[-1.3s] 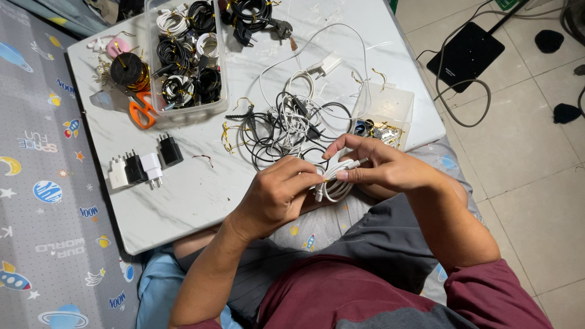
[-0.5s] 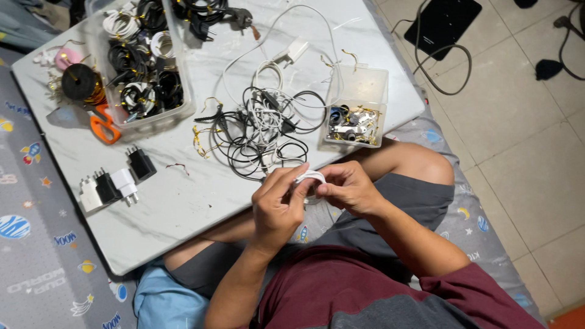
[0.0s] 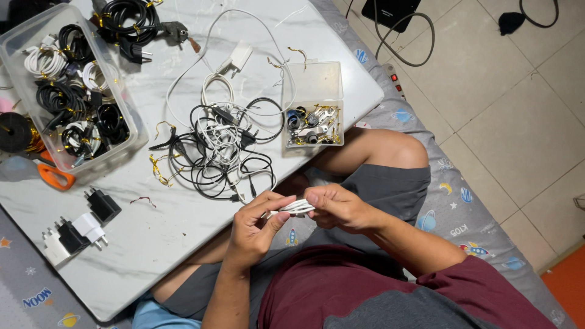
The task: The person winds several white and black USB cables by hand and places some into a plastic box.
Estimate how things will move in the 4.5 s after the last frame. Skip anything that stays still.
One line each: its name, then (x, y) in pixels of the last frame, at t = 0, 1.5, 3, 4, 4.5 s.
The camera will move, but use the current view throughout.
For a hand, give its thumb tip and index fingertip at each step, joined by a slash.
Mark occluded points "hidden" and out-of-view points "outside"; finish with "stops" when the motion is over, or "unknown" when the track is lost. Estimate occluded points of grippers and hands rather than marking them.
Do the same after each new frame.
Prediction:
coiled white USB cable: (294, 207) (364, 140) (335, 161) (284, 187) (287, 186)
gold twist tie: hidden (306, 130) (281, 218) (295, 212) (299, 212)
left hand: (288, 215)/(294, 200) (302, 124)/(305, 120) (279, 215)/(281, 210) (283, 201)/(285, 194) (296, 210)/(291, 209)
right hand: (313, 196)/(318, 215) (381, 145)/(376, 127) (347, 165)/(349, 144) (293, 190)/(288, 186) (299, 186)/(293, 182)

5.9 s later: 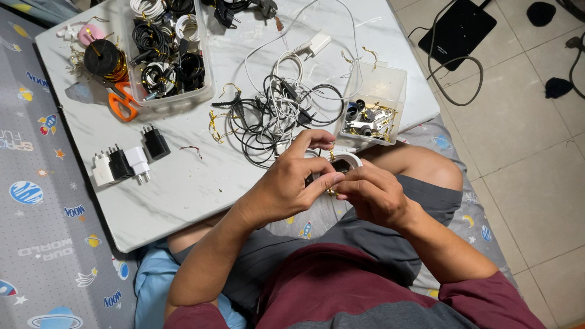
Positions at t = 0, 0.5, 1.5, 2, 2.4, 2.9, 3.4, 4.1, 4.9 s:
coiled white USB cable: (342, 164) (340, 164) (320, 160) (323, 152) (328, 151) (332, 148) (340, 145) (342, 147) (342, 138)
gold twist tie: (330, 191) (330, 190) (323, 169) (326, 156) (325, 158) (326, 161) (328, 160) (331, 158) (324, 159)
left hand: (338, 180)/(332, 177) (331, 173)/(325, 173) (307, 176)/(303, 174) (322, 169)/(318, 159) (315, 173)/(314, 165) (320, 163)/(323, 156) (330, 163)/(329, 161) (327, 155)/(330, 153) (317, 159)/(316, 149)
right hand: (337, 191)/(340, 185) (334, 193)/(335, 186) (332, 166)/(330, 166) (334, 157)/(333, 157) (334, 154)/(331, 151) (334, 163)/(330, 156) (339, 164)/(335, 157) (331, 164)/(339, 152) (339, 161)/(332, 152)

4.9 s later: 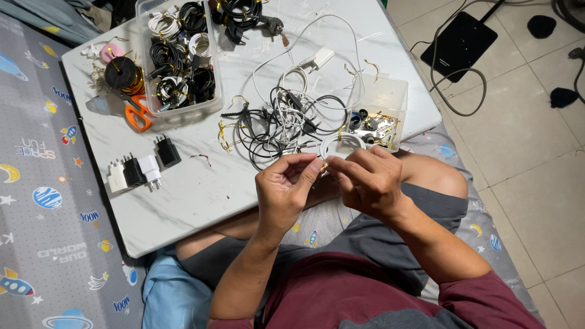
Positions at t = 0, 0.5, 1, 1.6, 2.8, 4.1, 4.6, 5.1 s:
coiled white USB cable: (342, 146) (339, 150) (335, 192) (335, 145) (220, 93) (148, 33) (142, 10) (142, 10)
gold twist tie: (324, 166) (321, 162) (332, 199) (320, 163) hidden hidden hidden hidden
left hand: (318, 166)/(317, 157) (317, 168)/(309, 144) (325, 188)/(334, 176) (319, 170)/(318, 163) (223, 175)/(213, 167) (226, 174)/(218, 170) (229, 172)/(224, 170) (161, 41)/(154, 33)
right hand: (340, 168)/(332, 159) (330, 168)/(329, 163) (339, 205)/(335, 201) (327, 167)/(327, 161) (269, 121)/(246, 112) (175, 40)/(170, 32) (398, 93)/(399, 89) (440, 162)/(442, 162)

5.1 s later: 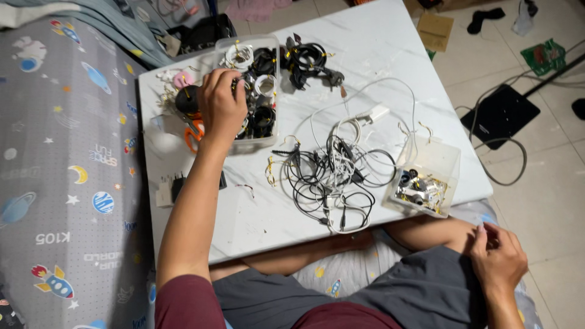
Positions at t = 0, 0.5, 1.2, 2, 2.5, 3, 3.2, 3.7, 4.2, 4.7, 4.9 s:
long white USB cable: (384, 79) (384, 79) (384, 79) (387, 69) (343, 162) (354, 144) (399, 111) (501, 121) (432, 96) (513, 85) (498, 207)
left hand: (242, 83)/(239, 76) (253, 71)/(246, 69) (286, 79)/(284, 71) (314, 154)/(317, 157) (336, 163)/(338, 157) (347, 152)/(347, 148) (345, 154)/(343, 151) (340, 113)/(340, 108) (410, 143)/(408, 104) (363, 147)/(368, 142) (338, 114)/(342, 100)
right hand: (484, 229)/(485, 229) (489, 230)/(491, 231) (488, 213)/(490, 216) (457, 210)/(459, 205) (339, 185)/(344, 167) (376, 155)/(357, 161) (462, 149)/(440, 154) (561, 194)/(540, 199) (384, 142)/(377, 151) (502, 119)/(477, 122) (435, 224)/(433, 200)

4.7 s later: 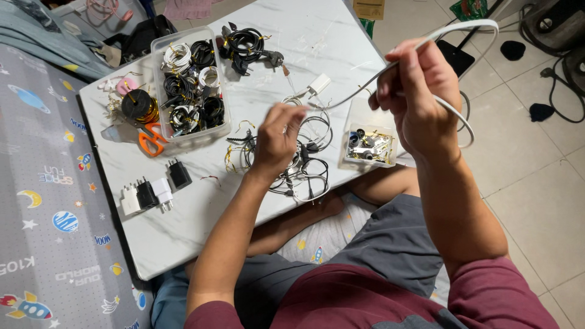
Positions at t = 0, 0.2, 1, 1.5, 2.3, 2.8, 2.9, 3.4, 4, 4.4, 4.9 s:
long white USB cable: (430, 38) (436, 154) (211, 178) (224, 185) (330, 91) (342, 92) (342, 93) (286, 248) (278, 296) (282, 307) (307, 210)
left hand: (304, 118)/(308, 112) (271, 88)/(273, 74) (251, 132)/(282, 111) (244, 138)/(265, 116) (270, 166)/(271, 161) (283, 180)/(288, 166) (309, 203)/(308, 183) (253, 233)/(288, 209) (195, 302)/(200, 307) (260, 317)/(236, 313) (295, 202)/(294, 203)
right hand: (405, 64)/(388, 72) (373, 175)/(368, 153) (301, 159)/(306, 118) (267, 151)/(269, 144) (284, 103)/(276, 108) (289, 110)/(284, 112) (288, 111)/(284, 109) (339, 271)/(334, 236) (397, 249)/(400, 263) (353, 249)/(356, 258) (335, 229)/(325, 242)

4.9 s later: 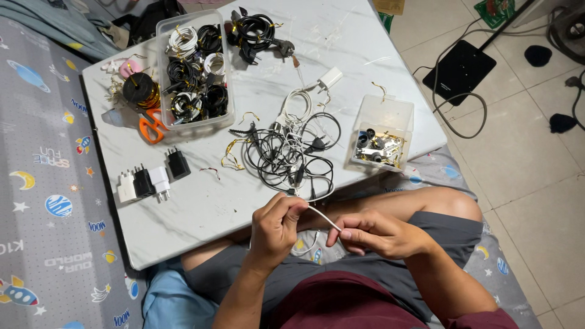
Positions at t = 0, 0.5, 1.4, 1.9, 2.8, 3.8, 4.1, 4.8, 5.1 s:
long white USB cable: (315, 211) (337, 170) (317, 187) (314, 180) (337, 178) (324, 200) (334, 194) (320, 187) (317, 190)
left hand: (305, 203)/(304, 204) (324, 206)/(324, 201) (312, 186)/(317, 173) (305, 180)/(314, 173) (317, 218)/(320, 201) (309, 203)/(320, 194) (310, 209)/(318, 184) (298, 228)/(303, 220) (303, 224)/(304, 223)
right hand: (343, 233)/(332, 245) (338, 176)/(323, 165) (324, 196)/(314, 207) (332, 188)/(319, 197) (341, 189)/(321, 177) (339, 208)/(322, 213) (348, 198)/(324, 193) (326, 199)/(308, 177) (320, 202)/(304, 177)

